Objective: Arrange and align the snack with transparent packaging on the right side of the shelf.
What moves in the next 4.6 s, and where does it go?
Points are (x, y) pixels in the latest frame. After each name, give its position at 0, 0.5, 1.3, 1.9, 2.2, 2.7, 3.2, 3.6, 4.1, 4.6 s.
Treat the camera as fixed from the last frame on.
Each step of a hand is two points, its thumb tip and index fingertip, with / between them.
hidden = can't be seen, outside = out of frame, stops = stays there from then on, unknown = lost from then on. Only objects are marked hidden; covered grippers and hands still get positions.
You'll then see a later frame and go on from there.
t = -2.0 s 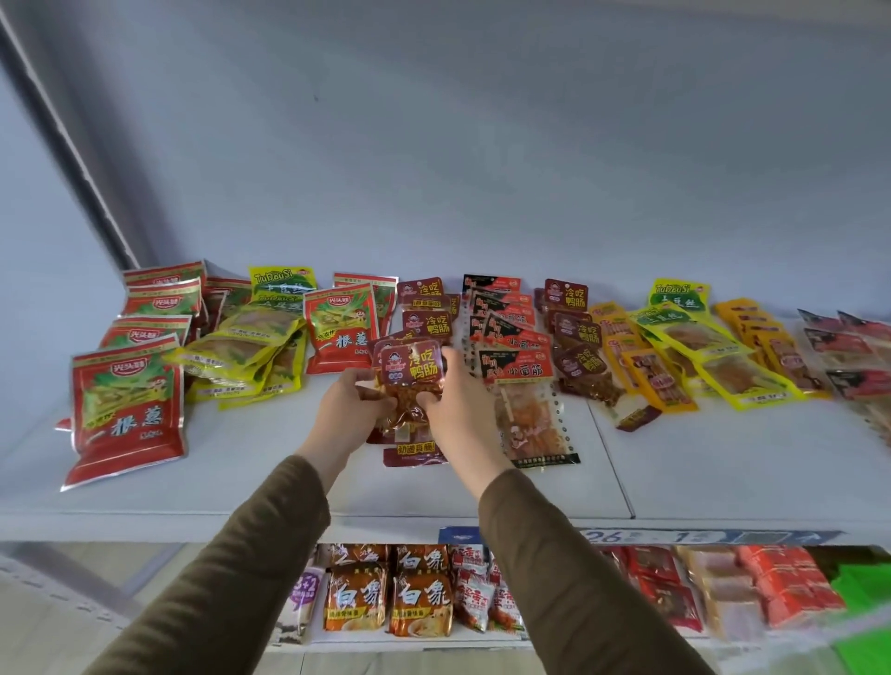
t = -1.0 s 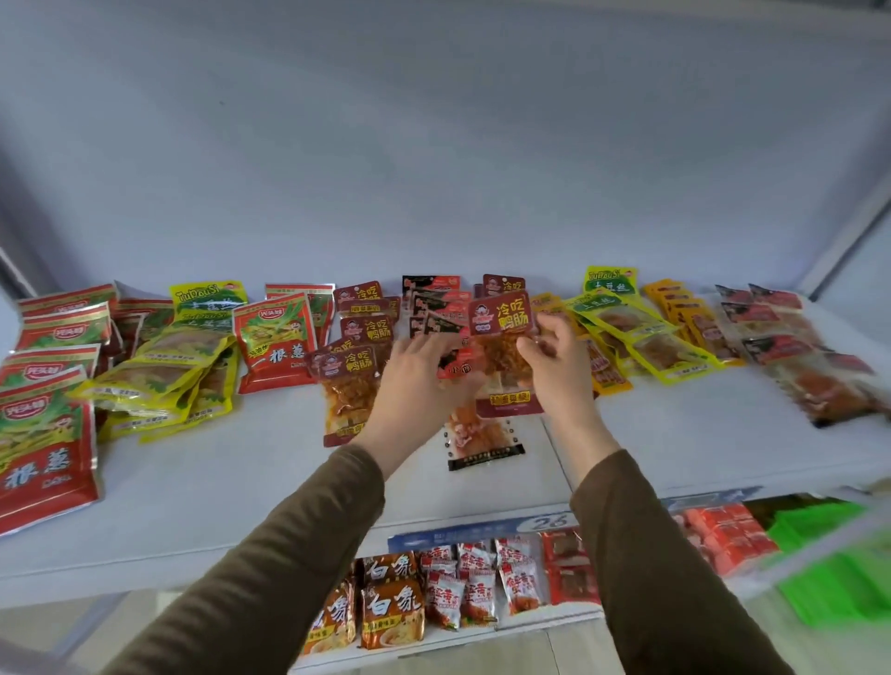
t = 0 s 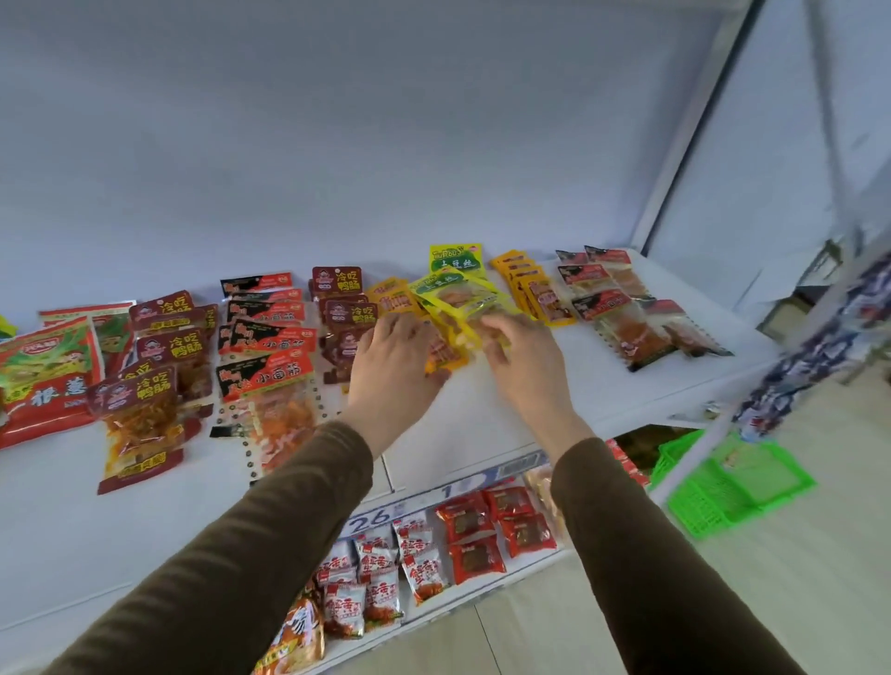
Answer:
maroon snack packet: (356, 370) (332, 373) stops
clear snack packet with red-black header: (626, 328) (626, 328) (678, 305) (729, 290) (734, 259) (804, 225) stops
clear snack packets with red-black headers: (596, 273) (596, 273) (596, 273) (604, 260) (595, 238) (598, 244) (586, 242) (586, 243) (596, 244) (612, 240)
left hand: (448, 369)/(435, 329) (629, 331)/(607, 296) (665, 314)/(637, 291) (627, 289)/(596, 262) (615, 268)/(584, 268) (640, 266)/(564, 253) (586, 246)/(587, 258) (583, 262)/(573, 255) (585, 265)/(576, 262) (608, 276)/(581, 262)
right hand: (489, 344)/(483, 325) (656, 325)/(652, 302) (654, 274)/(633, 278) (624, 279)/(627, 261) (619, 261)/(621, 245) (626, 272)/(619, 262) (604, 243)/(602, 253) (604, 255)/(602, 262) (620, 258)/(609, 254) (673, 258)/(655, 253)

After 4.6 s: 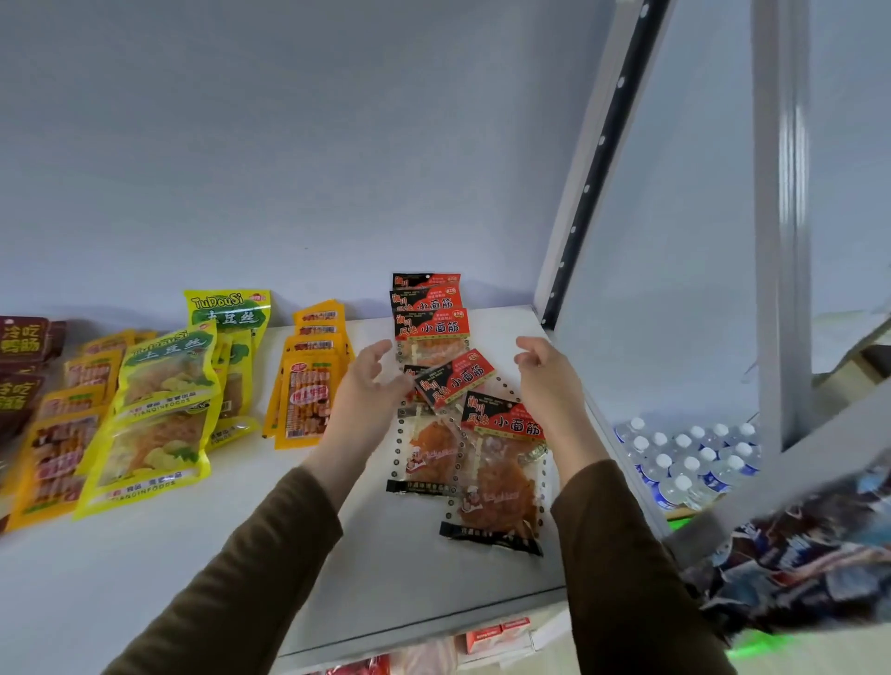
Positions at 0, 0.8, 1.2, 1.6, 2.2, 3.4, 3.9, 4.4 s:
clear snack packet with red-black header: (497, 476) (478, 473) (455, 509) (462, 487) (465, 498) (453, 506) (455, 509) (438, 476)
clear snack packet with red-black header: (459, 390) (460, 401) (451, 421) (439, 401) (448, 403) (433, 391) stops
clear snack packets with red-black headers: (429, 312) (429, 312) (429, 312) (429, 312) (429, 312) (415, 307) stops
left hand: (408, 371)/(386, 339) (413, 388)/(385, 357) (399, 387)/(374, 365) (406, 389)/(379, 368) (434, 418)/(409, 379) (373, 285)/(400, 301) (415, 417)/(388, 392) (362, 319)/(386, 328)
right hand: (532, 349)/(520, 334) (502, 426)/(518, 438) (490, 458)/(518, 469) (478, 399)/(471, 407) (477, 403)/(490, 369) (489, 312)/(477, 316) (472, 421)/(485, 391) (479, 328)/(488, 320)

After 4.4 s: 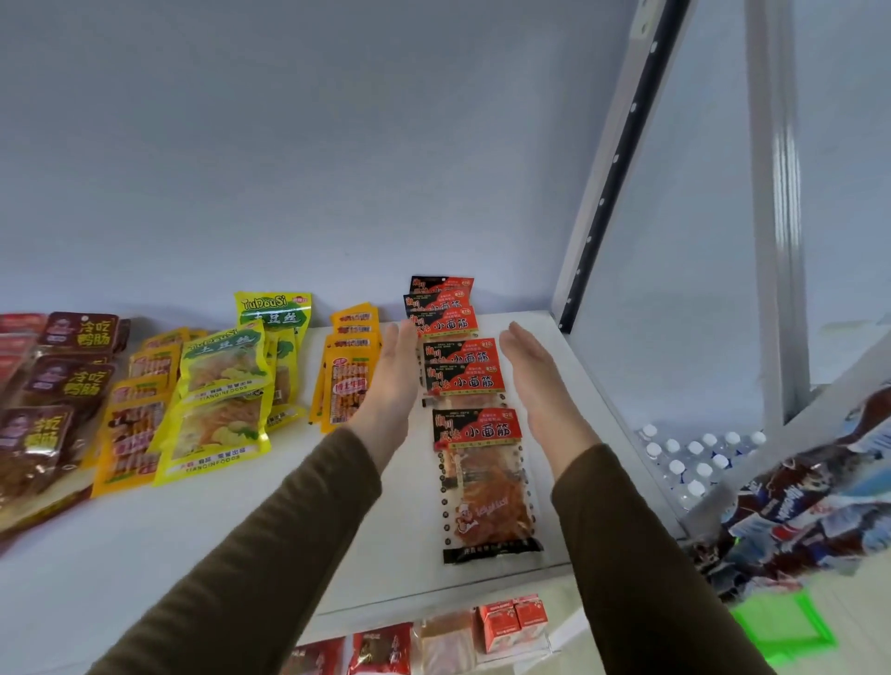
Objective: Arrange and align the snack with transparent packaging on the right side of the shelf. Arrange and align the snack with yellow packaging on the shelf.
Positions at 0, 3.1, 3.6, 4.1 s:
row of small orange-yellow snack packets: (349, 362) hidden (352, 396) (346, 399)

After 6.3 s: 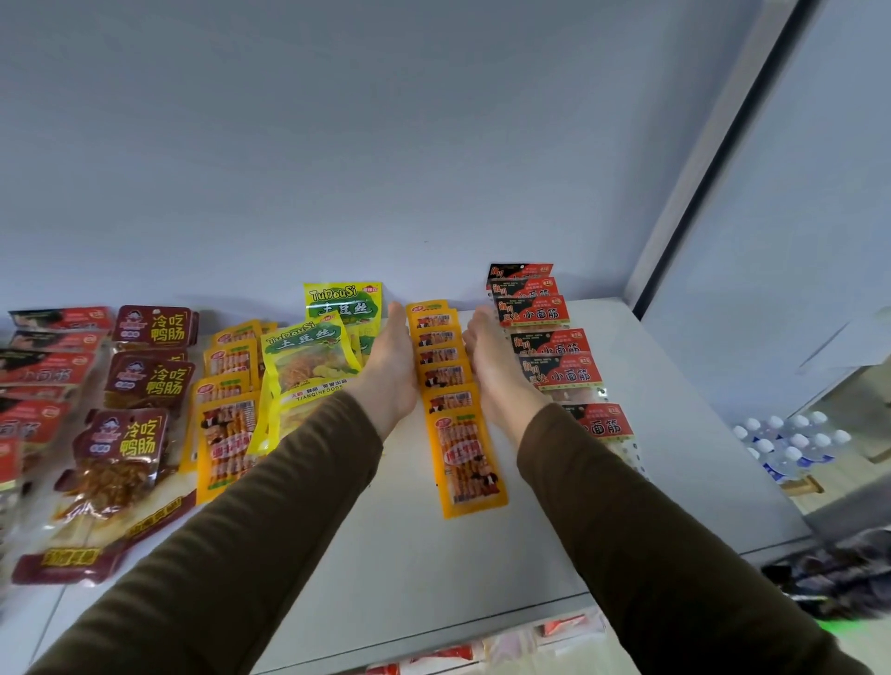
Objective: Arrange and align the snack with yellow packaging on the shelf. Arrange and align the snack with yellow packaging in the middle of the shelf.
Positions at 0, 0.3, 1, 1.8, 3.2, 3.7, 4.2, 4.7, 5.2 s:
row of small orange-yellow snack packets: (452, 404) (454, 405) (365, 409) stops
yellow-green potato snack packet: (303, 413) (303, 413) (303, 413) (285, 460) (341, 539) stops
bunch of yellow-green potato snack packets: (327, 341) (327, 341) (327, 341) (315, 334) (340, 330) (336, 352) (327, 347) (323, 352) (326, 361)
right hand: (478, 305)/(448, 328) (481, 310)/(454, 331) (436, 308)/(435, 287) (340, 361)/(371, 325) (378, 304)/(391, 301) (357, 311)/(385, 312) (364, 293)/(367, 294) (383, 272)/(368, 282) (356, 291)/(366, 298)

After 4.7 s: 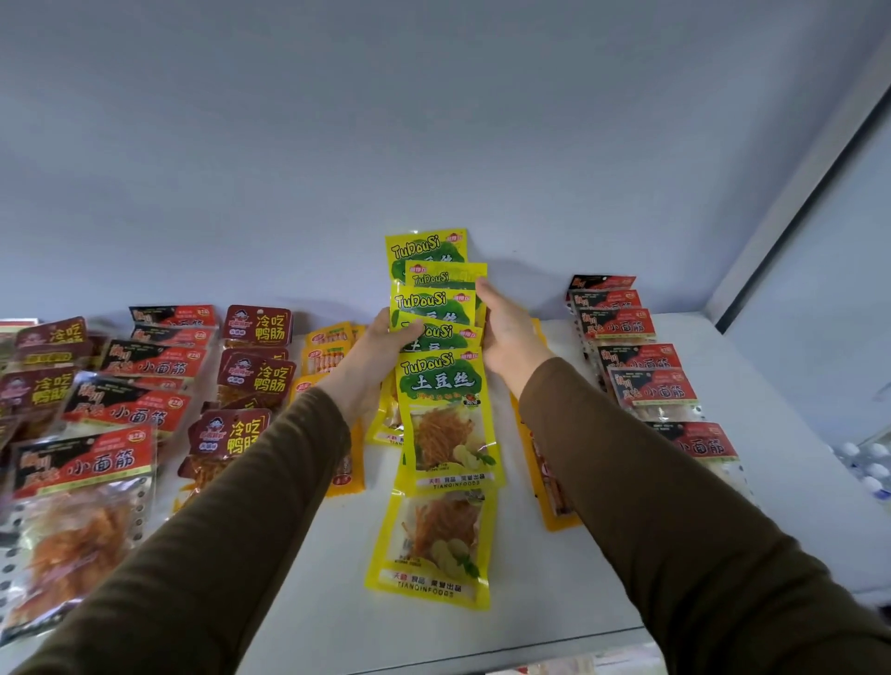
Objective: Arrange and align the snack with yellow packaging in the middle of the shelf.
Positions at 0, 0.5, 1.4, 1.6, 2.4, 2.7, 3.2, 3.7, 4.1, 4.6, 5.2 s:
yellow-green potato snack packet: (436, 537) (436, 537) (436, 537) (436, 537) (436, 537) (436, 537) (456, 539) (539, 588) (466, 456) (444, 481) (455, 488)
bunch of yellow-green potato snack packets: (440, 359) (442, 368) (446, 387) (447, 387) (434, 416) (434, 416) (434, 416) (434, 416) (434, 416) (434, 416) (439, 349)
left hand: (424, 325)/(425, 316) (421, 309)/(417, 325) (418, 359)/(396, 355) (402, 312)/(407, 328) (422, 366)/(392, 326) (451, 481)/(416, 395) (441, 508)/(434, 439) (438, 511)/(438, 447) (381, 457)/(394, 414) (418, 480)/(413, 424) (440, 400)/(425, 360)
right hand: (475, 281)/(456, 290) (446, 298)/(451, 306) (477, 362)/(481, 352) (482, 314)/(487, 312) (512, 370)/(510, 353) (511, 450)/(503, 422) (483, 530)/(505, 465) (554, 559)/(572, 462) (500, 468)/(521, 390) (457, 475)/(468, 420) (445, 436)/(459, 389)

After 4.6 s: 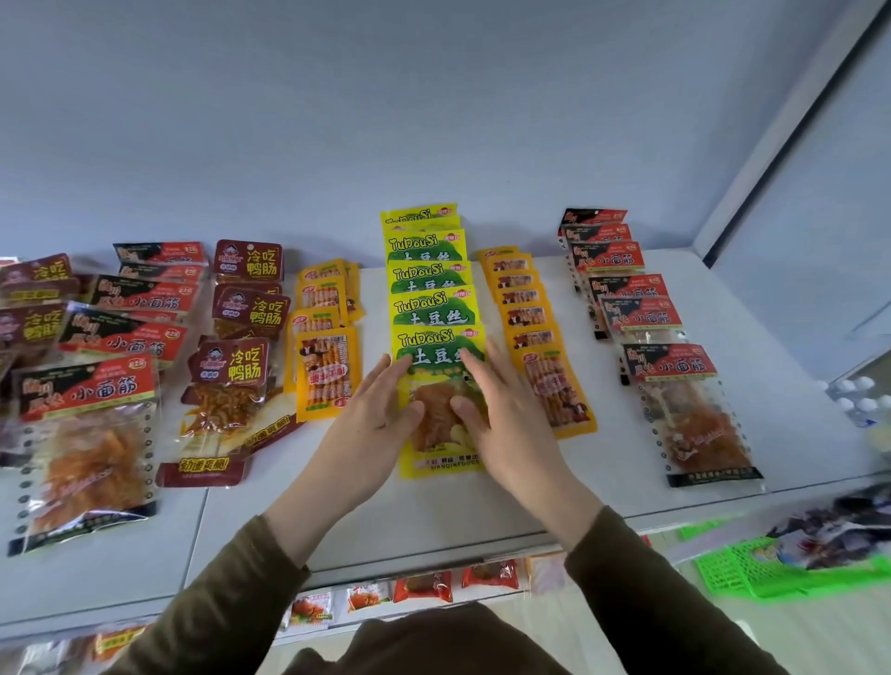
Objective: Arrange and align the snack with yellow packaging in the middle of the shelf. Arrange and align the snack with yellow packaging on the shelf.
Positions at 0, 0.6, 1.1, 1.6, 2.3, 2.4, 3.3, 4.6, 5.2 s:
small orange-yellow snack packet: (322, 288) (322, 288) (322, 288) (322, 288) (322, 288) (322, 288) (334, 279) (345, 273) (340, 273)
left hand: (417, 397)/(411, 348) (437, 321)/(420, 288) (362, 335)/(344, 286) (327, 378)/(305, 316) (292, 409)/(275, 324) (289, 412)/(273, 329) (338, 307)/(312, 271) (348, 297)/(327, 249) (336, 351)/(329, 298)
right hand: (454, 394)/(464, 344) (441, 359)/(454, 317) (395, 325)/(399, 283) (333, 337)/(348, 315) (347, 347)/(349, 301) (341, 341)/(345, 295) (352, 263)/(344, 267) (356, 264)/(345, 258) (344, 273)/(339, 263)

